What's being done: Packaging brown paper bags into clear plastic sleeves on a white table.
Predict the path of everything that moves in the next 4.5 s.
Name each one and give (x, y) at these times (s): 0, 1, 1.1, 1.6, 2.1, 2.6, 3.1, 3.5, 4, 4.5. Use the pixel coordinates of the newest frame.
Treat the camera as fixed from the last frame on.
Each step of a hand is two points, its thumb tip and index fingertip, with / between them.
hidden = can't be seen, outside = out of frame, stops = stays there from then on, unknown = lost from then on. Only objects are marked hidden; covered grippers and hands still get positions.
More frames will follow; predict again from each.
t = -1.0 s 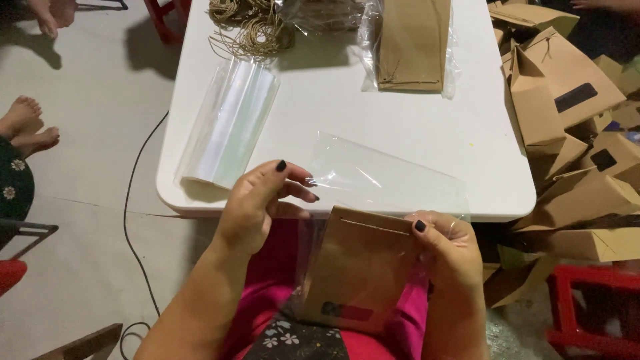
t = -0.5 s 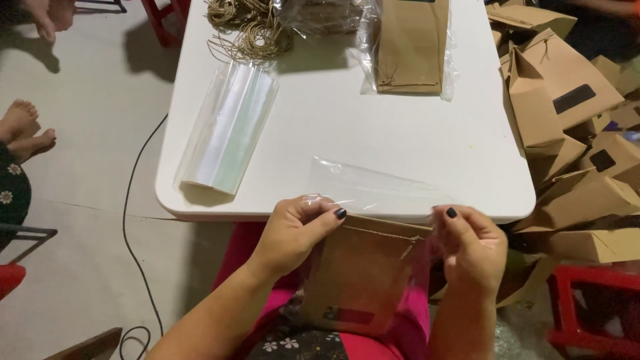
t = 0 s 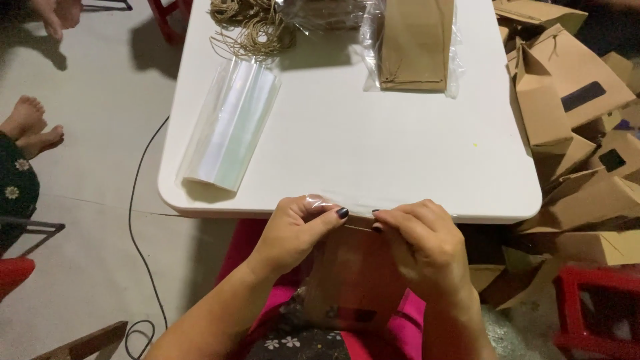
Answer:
brown paper bag in clear sleeve: (358, 275) (364, 265) (365, 265) (370, 266) (370, 269) (397, 283) (390, 216) (386, 112) (416, 82) (408, 72)
brown paper bag in clear sleeve: (416, 38) (416, 38) (416, 38) (416, 38) (416, 38) (416, 38) (416, 38) (416, 38) (416, 38) outside
left hand: (342, 213)/(347, 219) (344, 231)/(349, 213) (353, 248)/(356, 219) (356, 279)/(358, 242) (347, 285)/(342, 241) (374, 298)/(381, 259) (367, 206)/(381, 178) (362, 98)/(358, 91) (394, 74)/(394, 63) (381, 70)/(382, 63)
right hand: (383, 221)/(377, 215) (406, 214)/(400, 213) (402, 212)/(397, 211) (415, 228)/(410, 220) (413, 251)/(402, 242) (440, 262)/(422, 227) (454, 170)/(433, 159) (454, 78)/(478, 68) (437, 66)/(441, 61) (521, 19)/outside

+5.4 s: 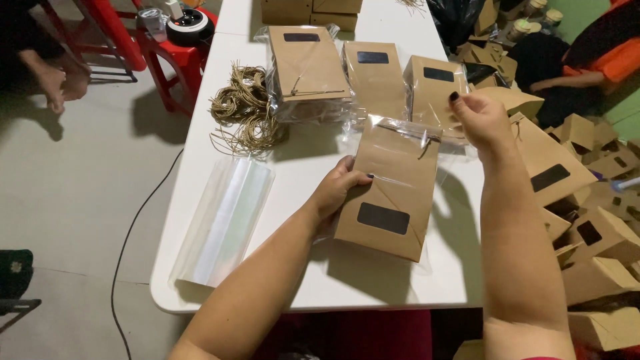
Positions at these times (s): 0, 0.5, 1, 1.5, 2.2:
brown paper bag in clear sleeve: (390, 188) (398, 220) (440, 75) (375, 76) (378, 85)
brown paper bag in clear sleeve: (439, 98) (431, 111) stops
left hand: (372, 182)/(372, 167) (386, 213)/(391, 191) (333, 143)/(356, 156) (363, 174)/(363, 171) (365, 181)/(365, 179)
right hand: (450, 96)/(452, 100) (430, 168)/(419, 167) (491, 107)/(506, 108) (381, 112)/(387, 117) (465, 147)/(482, 134)

